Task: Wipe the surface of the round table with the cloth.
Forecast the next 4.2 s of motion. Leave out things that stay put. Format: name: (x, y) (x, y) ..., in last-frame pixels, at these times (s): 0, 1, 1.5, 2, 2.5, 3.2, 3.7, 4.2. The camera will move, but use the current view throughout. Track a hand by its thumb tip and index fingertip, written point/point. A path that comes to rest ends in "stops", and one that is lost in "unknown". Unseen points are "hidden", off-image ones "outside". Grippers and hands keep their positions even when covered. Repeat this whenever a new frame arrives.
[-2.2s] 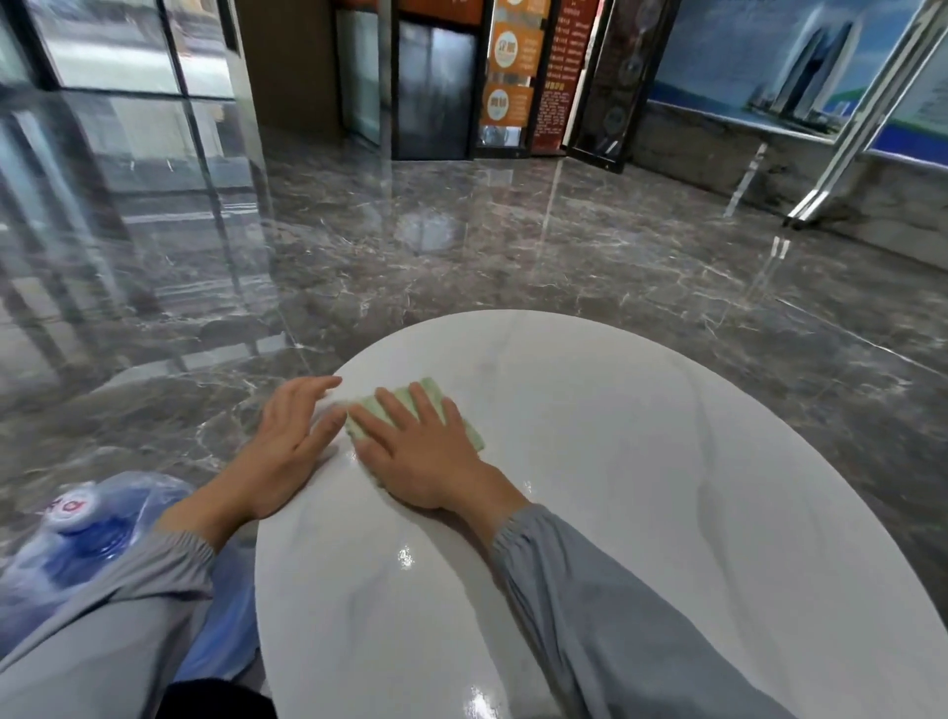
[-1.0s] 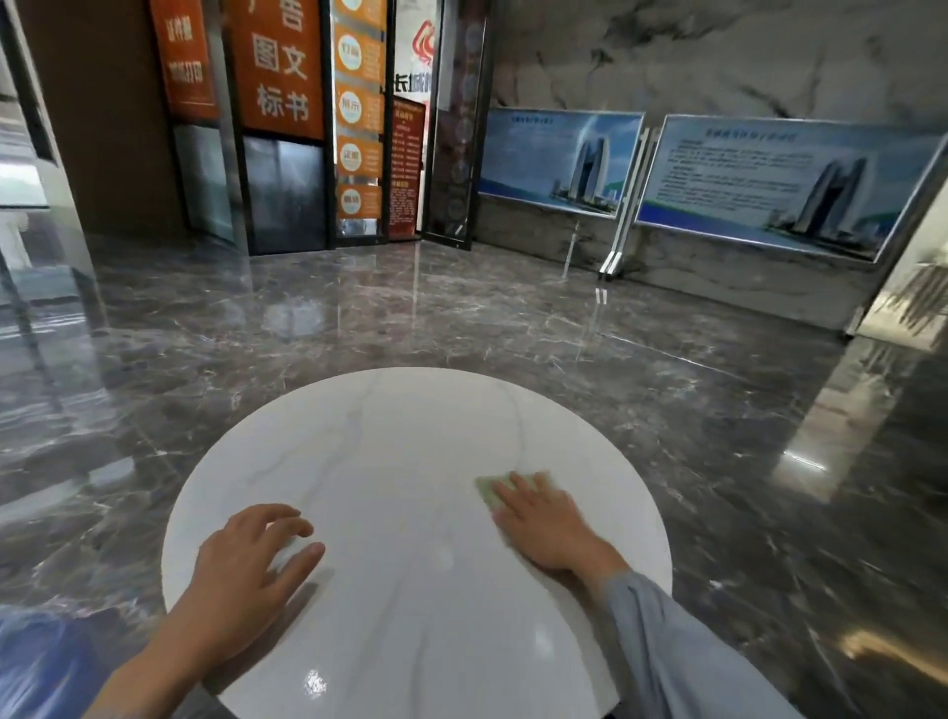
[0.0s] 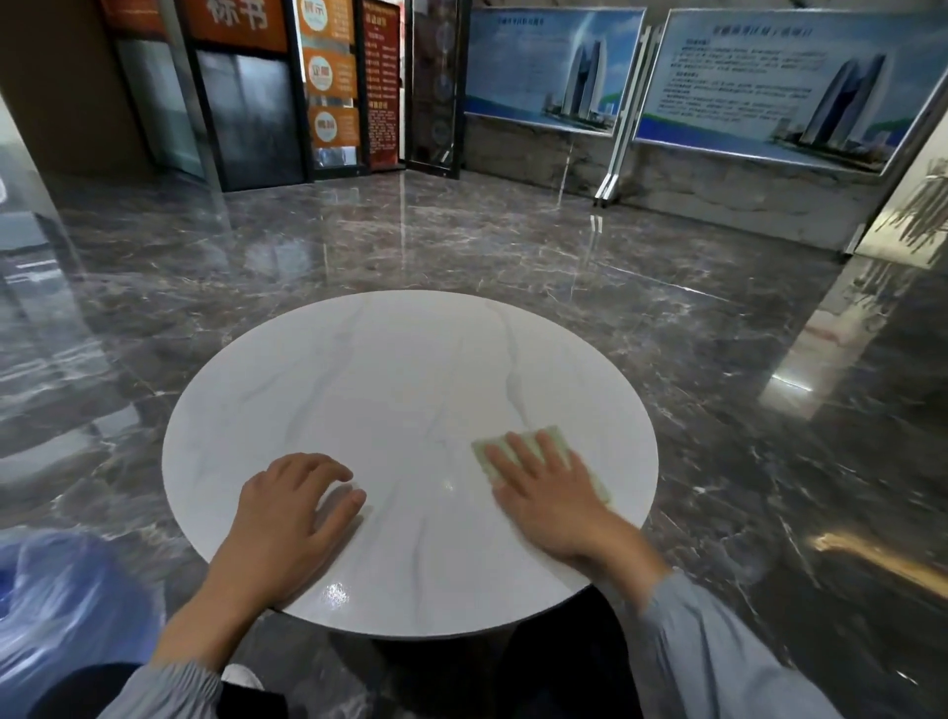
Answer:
green cloth: (536, 471) (491, 568) (540, 508) (580, 453) (402, 567) (538, 401) (450, 438) (484, 379)
left hand: (351, 494)/(344, 487) (353, 503)/(346, 502) (355, 501)/(348, 499) (349, 496)/(346, 498) (338, 494)/(342, 495) (327, 474)/(329, 467) (278, 464)/(297, 454) (273, 459)/(287, 446)
right hand: (497, 482)/(489, 442) (467, 604)/(443, 547) (502, 529)/(491, 480) (563, 459)/(557, 427) (365, 637)/(335, 580) (517, 406)/(511, 383) (444, 458)/(423, 425) (466, 386)/(456, 366)

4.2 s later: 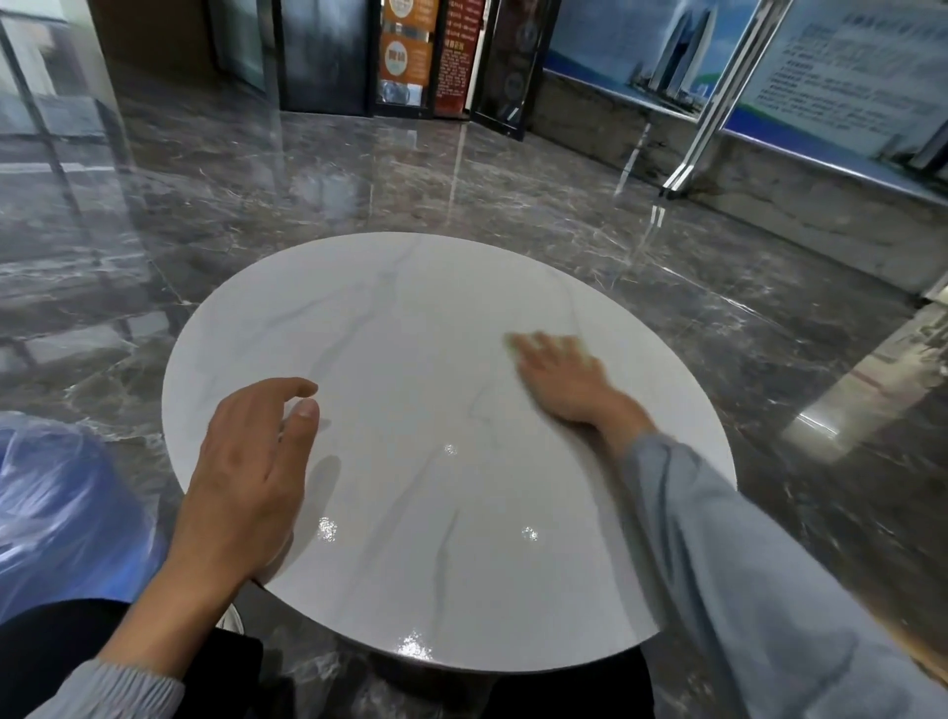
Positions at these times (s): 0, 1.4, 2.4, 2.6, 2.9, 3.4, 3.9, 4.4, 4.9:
green cloth: (545, 356) (382, 362) (297, 317) (372, 299) (599, 314) (403, 267) (441, 273) (536, 264) (241, 325)
left hand: (296, 404)/(313, 389) (283, 398)/(293, 379) (290, 399)/(300, 393) (304, 410)/(306, 400) (315, 422)/(306, 408) (319, 425)/(305, 403) (313, 423)/(301, 406) (321, 423)/(308, 403) (278, 408)/(276, 387)
right hand: (523, 360)/(514, 334) (363, 369)/(348, 340) (264, 331)/(253, 308) (356, 304)/(352, 286) (579, 311)/(587, 302) (382, 276)/(375, 259) (415, 273)/(414, 260) (511, 263)/(515, 255) (222, 356)/(189, 332)

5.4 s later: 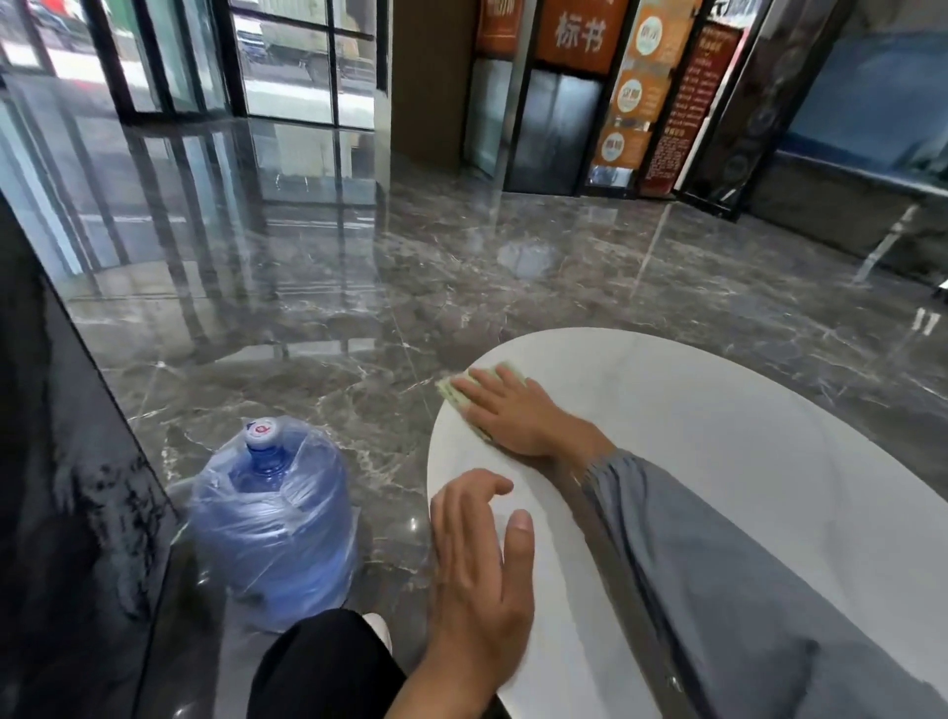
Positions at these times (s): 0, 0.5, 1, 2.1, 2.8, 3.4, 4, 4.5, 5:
green cloth: (477, 391) (567, 629) (534, 528) (587, 429) (607, 582) (785, 496) (825, 571) (630, 698) outside
left hand: (508, 512)/(511, 490) (431, 511)/(442, 484) (443, 508)/(457, 482) (495, 427)/(492, 427) (509, 439)/(499, 433) (516, 453)/(508, 450) (515, 456)/(506, 454) (516, 460)/(507, 456) (517, 468)/(503, 454)
right hand: (464, 403)/(451, 378) (532, 672)/(494, 604) (486, 545)/(471, 494) (559, 430)/(553, 401) (570, 628)/(540, 564) (742, 485)/(744, 457) (799, 569)/(790, 523) outside/(551, 656) outside/(704, 636)

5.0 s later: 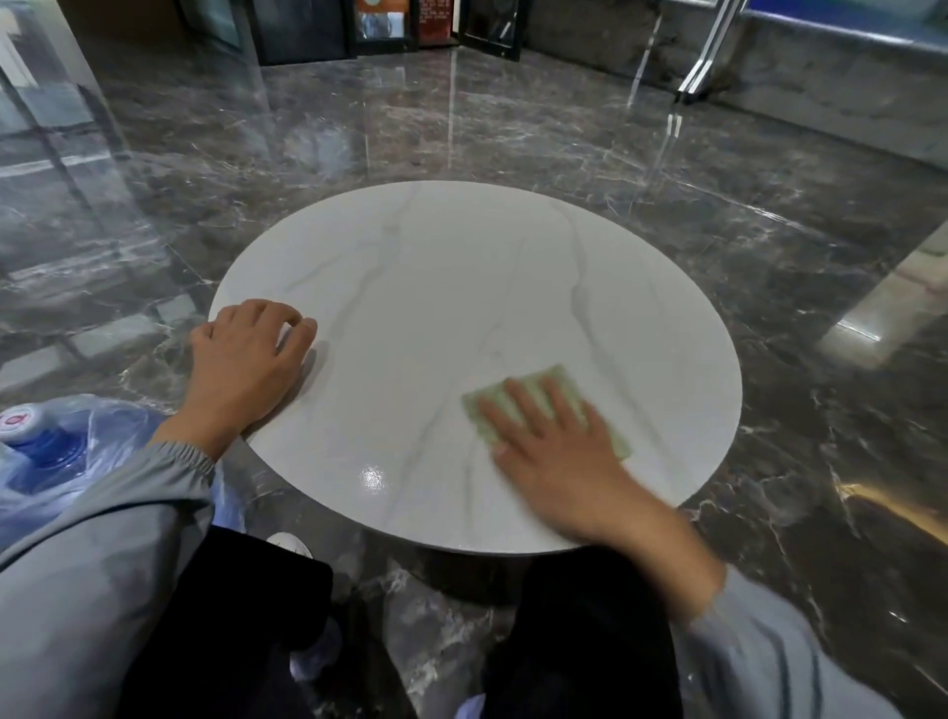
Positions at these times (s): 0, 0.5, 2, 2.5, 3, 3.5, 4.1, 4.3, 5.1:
green cloth: (541, 418) (645, 439) (675, 376) (429, 468) (671, 327) (411, 416) (678, 293) (571, 285) (409, 334)
left hand: (304, 331)/(297, 327) (305, 324)/(296, 325) (388, 408)/(385, 406) (339, 382)/(355, 371) (341, 381)/(355, 373) (317, 375)/(334, 364) (346, 379)/(351, 369) (319, 373)/(333, 356) (206, 387)/(214, 358)
right hand: (500, 440)/(483, 391) (634, 442)/(615, 400) (655, 378)/(649, 344) (393, 523)/(359, 474) (659, 329)/(663, 305) (380, 462)/(346, 419) (659, 292)/(667, 278) (555, 296)/(551, 270) (383, 353)/(363, 320)

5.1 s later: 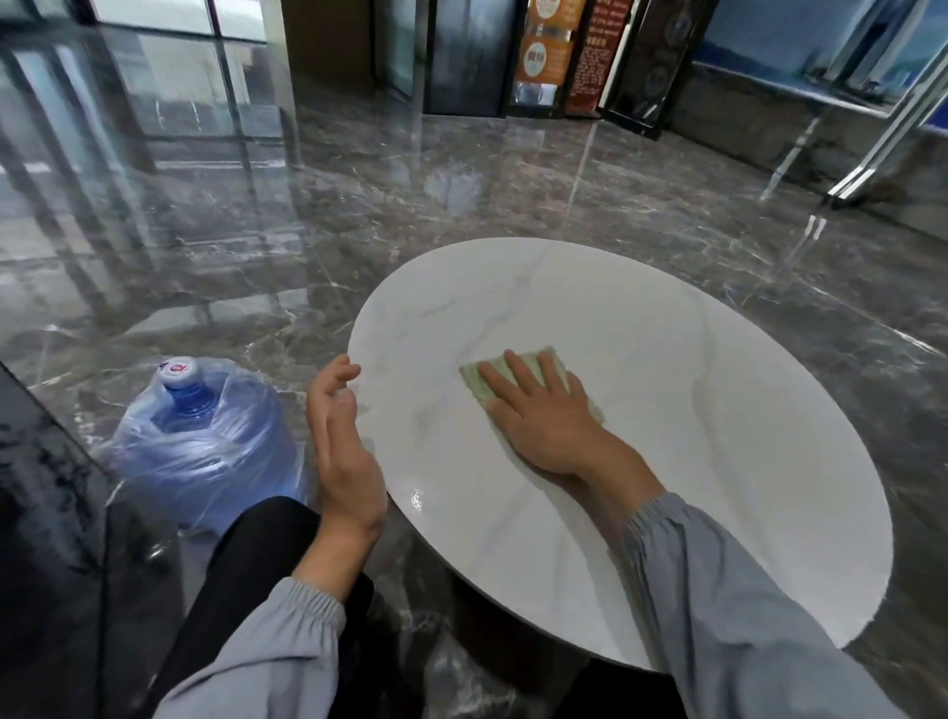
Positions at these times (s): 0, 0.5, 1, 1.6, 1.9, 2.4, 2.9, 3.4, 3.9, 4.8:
green cloth: (524, 385) (534, 371) (407, 400) (426, 375) (614, 360) (800, 381) (432, 332) (771, 369) (586, 302) (480, 429)
left hand: (348, 390)/(360, 366) (344, 370)/(355, 343) (308, 375)/(325, 352) (346, 353)/(357, 332) (460, 380)/(462, 379) (481, 421)/(484, 424) (472, 419)/(473, 426) (472, 413)/(475, 427) (454, 393)/(462, 389) (431, 375)/(428, 351)
right hand: (497, 398)/(484, 361) (514, 375)/(510, 343) (372, 425)/(349, 386) (389, 392)/(376, 356) (592, 361)/(593, 337) (766, 378)/(774, 363) (404, 347)/(391, 322) (746, 368)/(749, 353) (564, 304)/(563, 286) (444, 465)/(417, 425)

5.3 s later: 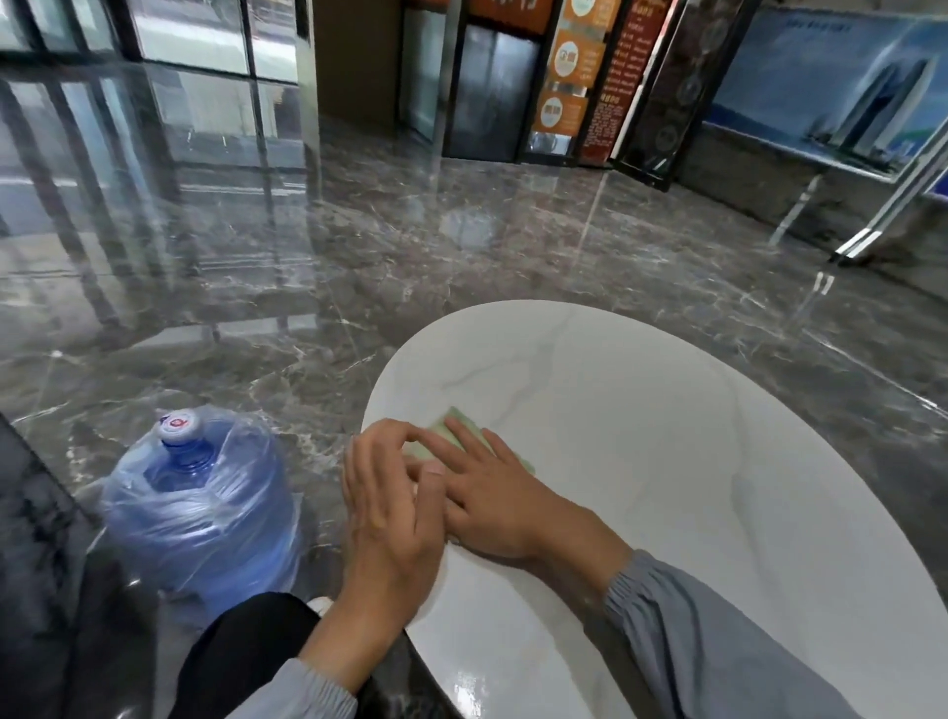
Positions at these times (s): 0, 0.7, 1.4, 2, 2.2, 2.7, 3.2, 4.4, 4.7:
green cloth: (456, 449) (436, 394) (542, 352) (642, 365) (749, 405) (542, 333) (659, 351) (560, 310) (703, 367)
left hand: (427, 464)/(424, 438) (447, 475)/(437, 454) (450, 426)/(439, 413) (445, 426)/(436, 411) (462, 408)/(449, 394) (476, 408)/(468, 387) stops
right hand: (423, 491)/(396, 453) (419, 418)/(404, 386) (519, 354)/(519, 336) (621, 364)/(625, 351) (726, 402)/(729, 390) (521, 335)/(521, 321) (640, 351)/(645, 340) (564, 307)/(567, 298) (702, 365)/(711, 357)

